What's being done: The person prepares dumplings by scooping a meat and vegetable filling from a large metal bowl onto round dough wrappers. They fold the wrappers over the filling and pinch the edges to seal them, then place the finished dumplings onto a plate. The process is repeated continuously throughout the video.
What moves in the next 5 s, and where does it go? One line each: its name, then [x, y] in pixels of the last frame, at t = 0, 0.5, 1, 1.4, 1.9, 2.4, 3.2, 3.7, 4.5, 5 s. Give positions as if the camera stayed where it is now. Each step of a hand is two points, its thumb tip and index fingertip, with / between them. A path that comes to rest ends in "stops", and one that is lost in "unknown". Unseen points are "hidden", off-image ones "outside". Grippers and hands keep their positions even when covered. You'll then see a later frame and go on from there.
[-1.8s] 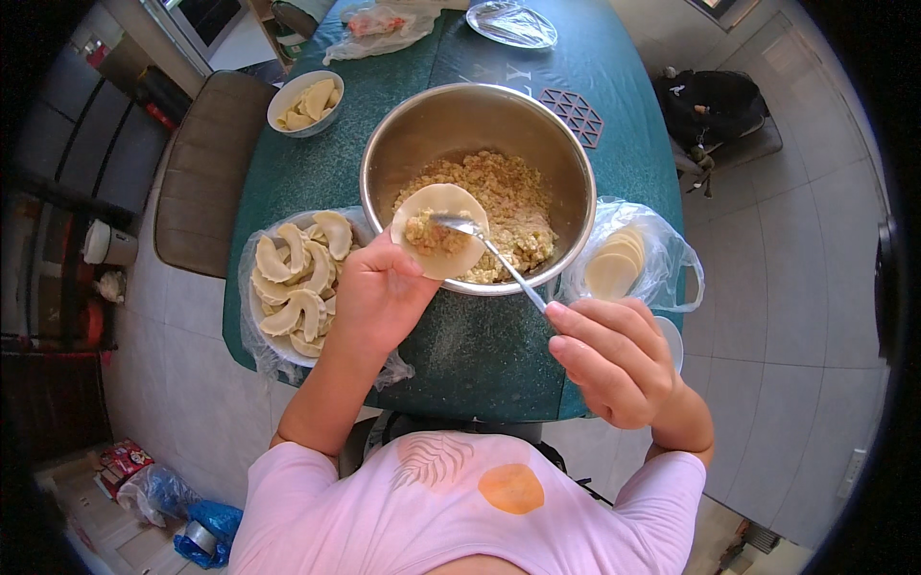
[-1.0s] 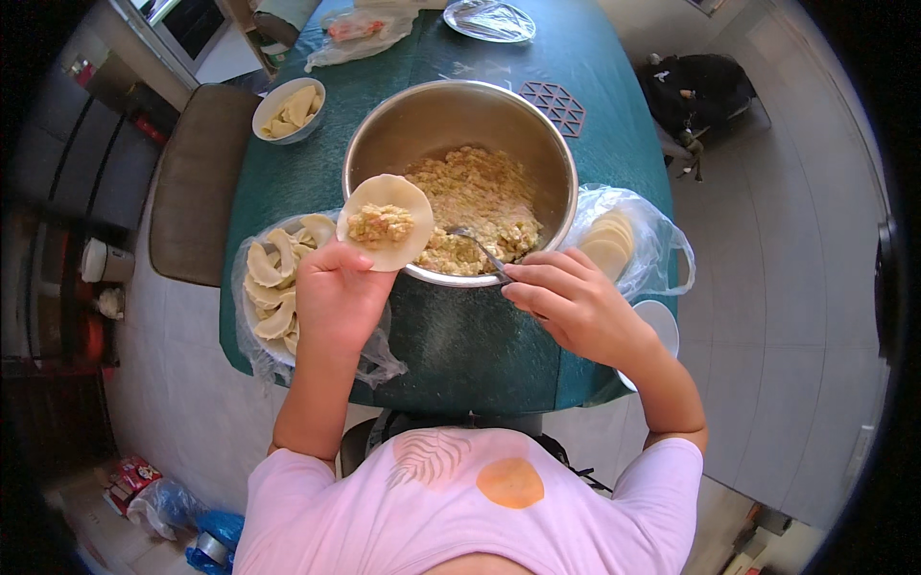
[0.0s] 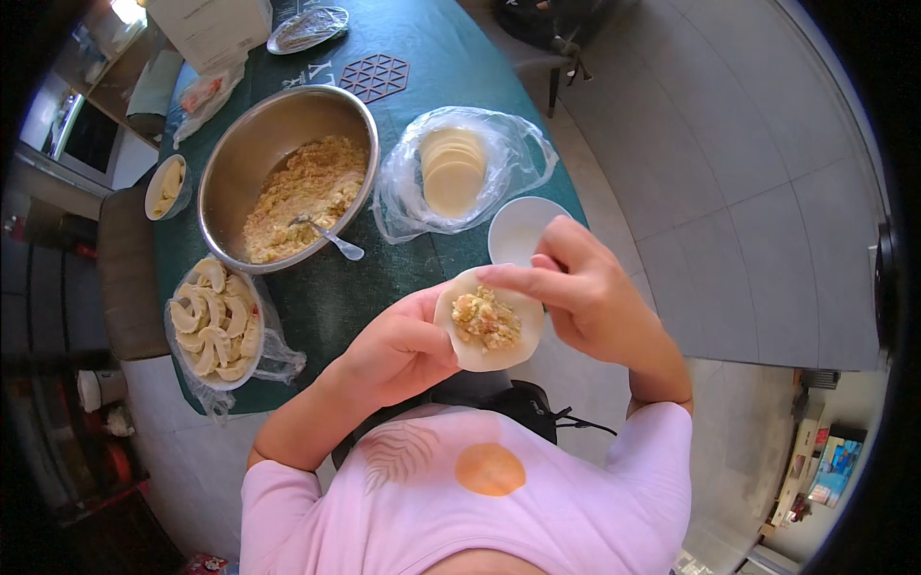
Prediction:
round dumpling wrapper with filling: [488, 319] [480, 288] [458, 271] [465, 270] [473, 279] [504, 329] [454, 309] [453, 308] [451, 316] [452, 317]
left hand: [460, 356]/[510, 281] [450, 333]/[487, 247] [429, 312]/[468, 234] [440, 305]/[474, 229] [435, 322]/[483, 243] [459, 359]/[518, 298] [464, 311]/[461, 273] [468, 300]/[467, 272] [473, 303]/[465, 290] [472, 304]/[469, 291]
right hand: [544, 272]/[489, 276] [573, 283]/[542, 264] [564, 255]/[534, 242] [552, 294]/[512, 279] [555, 262]/[529, 246] [552, 268]/[496, 283] [510, 309]/[507, 291] [504, 309]/[504, 294] [492, 314]/[498, 294] [493, 311]/[497, 293]

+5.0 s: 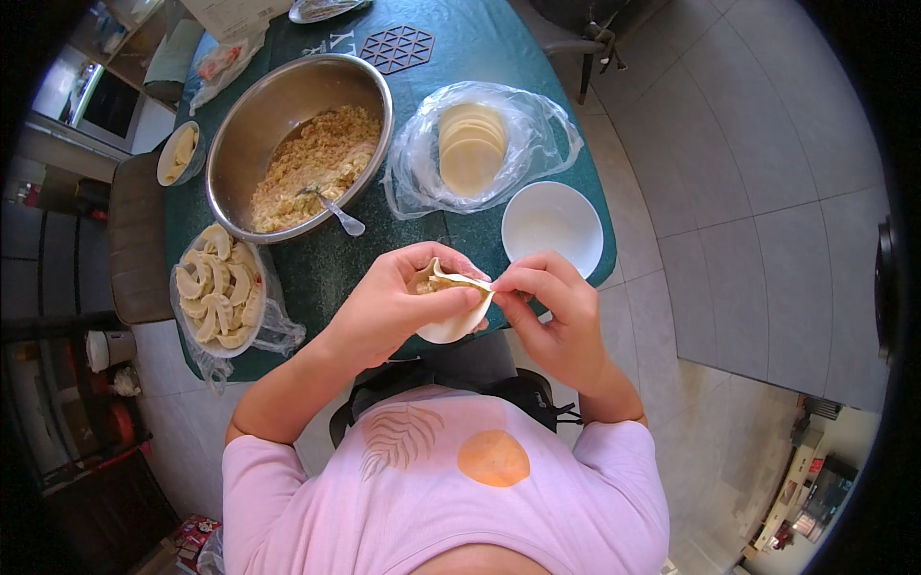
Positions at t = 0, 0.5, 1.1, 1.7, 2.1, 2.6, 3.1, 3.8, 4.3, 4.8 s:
left hand: [476, 292]/[475, 277] [472, 297]/[473, 286] [457, 290]/[460, 276] [466, 318]/[470, 291] [462, 309]/[458, 294] [462, 311]/[467, 285] [463, 308]/[466, 293] [457, 306]/[461, 290] [456, 305]/[455, 281] [452, 305]/[454, 287]
right hand: [498, 301]/[503, 283] [494, 309]/[497, 285] [489, 316]/[490, 291] [494, 316]/[493, 301] [489, 325]/[489, 304] [496, 311]/[496, 295] [491, 319]/[488, 303] [486, 319]/[485, 300] stops

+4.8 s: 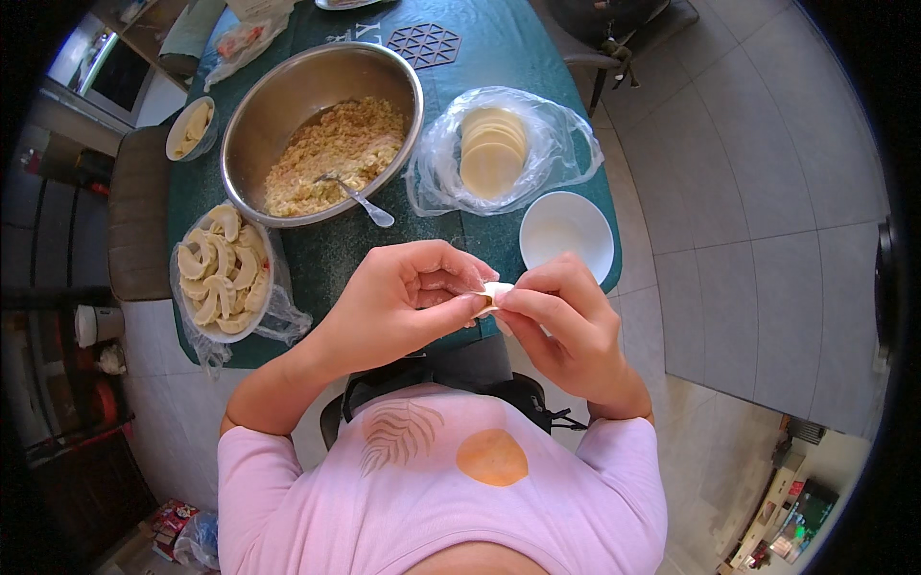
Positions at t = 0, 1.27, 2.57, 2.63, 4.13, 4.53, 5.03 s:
round dumpling wrapper with filling: [491, 299] [455, 302] [372, 329] [363, 333] [218, 276] [216, 308] [198, 294]
left hand: [477, 303]/[480, 285] [446, 313]/[449, 272] [377, 331]/[377, 300] [366, 337]/[363, 301] [225, 371]/[224, 350] stops
right hand: [506, 315]/[506, 296] [469, 297]/[465, 274] [400, 323]/[399, 312] [378, 324]/[371, 296] [210, 268]/[217, 250] [209, 284]/[218, 278] [282, 345]/[274, 330]

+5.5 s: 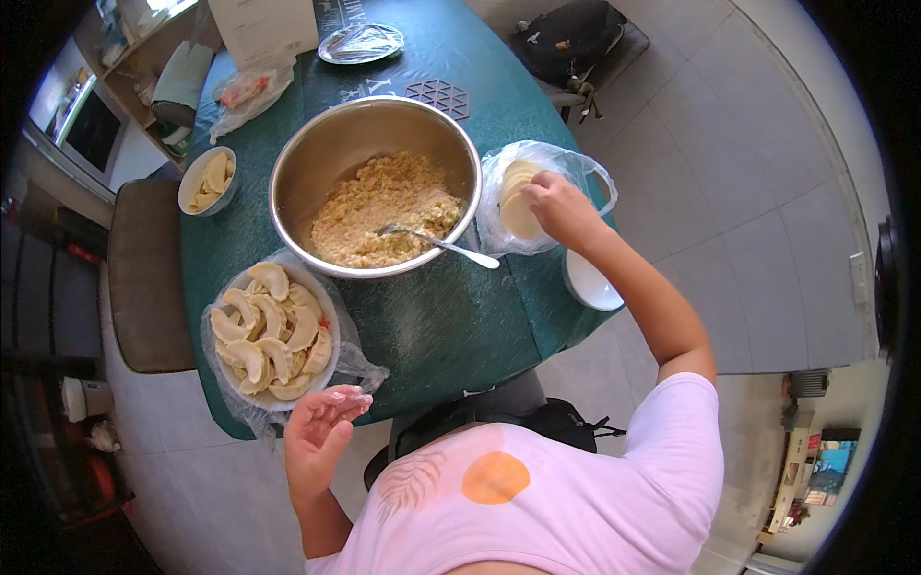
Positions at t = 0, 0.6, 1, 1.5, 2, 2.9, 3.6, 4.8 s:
metal spoon: [440, 244] [440, 244] [440, 244] [442, 236] [410, 170] [402, 252] [438, 211] [422, 255]
round dumpling wrapper: [520, 216] [534, 220] [535, 275] [436, 376] [409, 361] [366, 328] [354, 333] [380, 266]
round dumpling wrapper: hidden [523, 226] [502, 224] stops
left hand: [349, 425]/[339, 397] [422, 401]/[424, 367] [484, 352]/[486, 303] [431, 389]/[424, 356] [400, 358]/[411, 339] [334, 319]/[358, 295] [327, 326]/[335, 304] [332, 243]/[369, 225]
right hand: [535, 203]/[524, 191] [546, 207]/[544, 202] [565, 273]/[558, 264] [489, 272]/[467, 243] [439, 181]/[430, 174] [457, 251]/[438, 248] [489, 177]/[472, 191] [518, 294]/[507, 285]

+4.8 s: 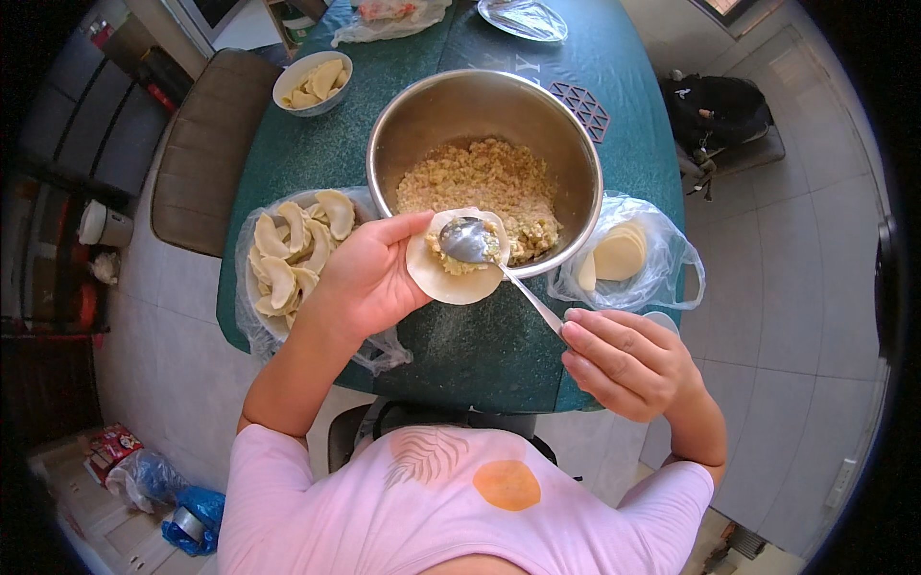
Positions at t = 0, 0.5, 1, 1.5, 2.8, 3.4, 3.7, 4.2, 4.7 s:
metal spoon: [511, 277] [534, 248] [522, 243] [534, 254] stops
round dumpling wrapper: [458, 257] [468, 247] [457, 262] [523, 372] [604, 389] [618, 394] [615, 387] [627, 434] [629, 398]
left hand: [420, 211]/[465, 210] [418, 201]/[469, 195] [410, 224]/[454, 211] [498, 401]/[542, 338] [584, 409]/[623, 348] [596, 409]/[634, 361] [597, 401]/[630, 356] [602, 439]/[643, 407] [607, 412]/[642, 375]
right hand: [580, 361]/[576, 350] [659, 279]/[622, 263] [570, 286]/[551, 268] [645, 348]/[635, 335] [649, 360]/[636, 344] [655, 401]/[652, 384] [649, 366]/[640, 345] [665, 409]/[649, 405] [667, 407]/[670, 406]

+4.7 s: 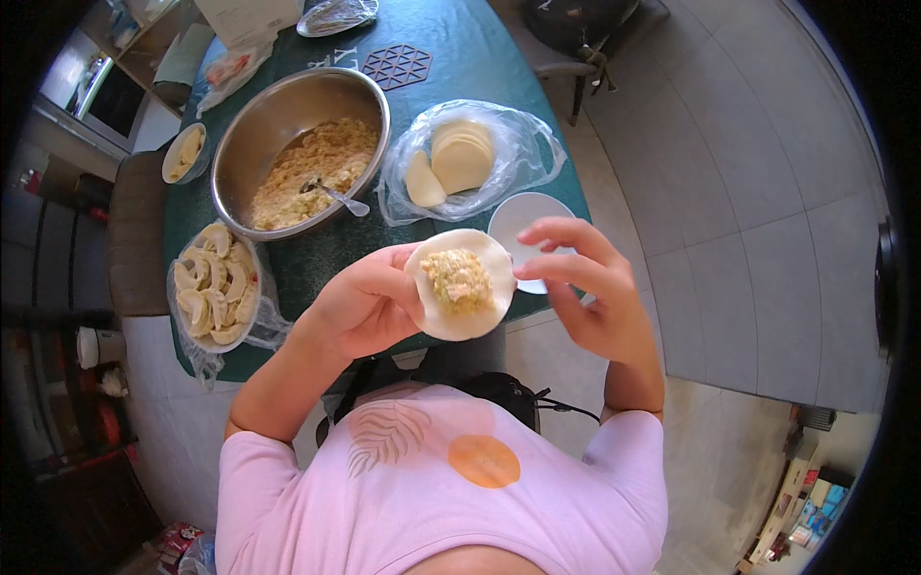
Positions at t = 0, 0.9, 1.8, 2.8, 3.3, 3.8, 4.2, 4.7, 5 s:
round dumpling wrapper: [460, 283] [440, 298] [417, 301] [408, 307] [402, 314] [410, 323] [394, 319] stops
left hand: [425, 303]/[479, 255] [460, 296]/[459, 276] [431, 289]/[437, 275] [424, 304]/[429, 284] [414, 309]/[418, 288] [413, 322]/[415, 304] [402, 315]/[407, 295] [394, 311]/[390, 293] [391, 310]/[390, 295]
right hand: [547, 283]/[520, 274] [489, 297]/[494, 280] [466, 299]/[464, 280] [455, 310]/[456, 296] [450, 312]/[443, 293] [447, 319]/[433, 304] [434, 330]/[420, 308] [434, 315]/[414, 297] [426, 321]/[407, 305]

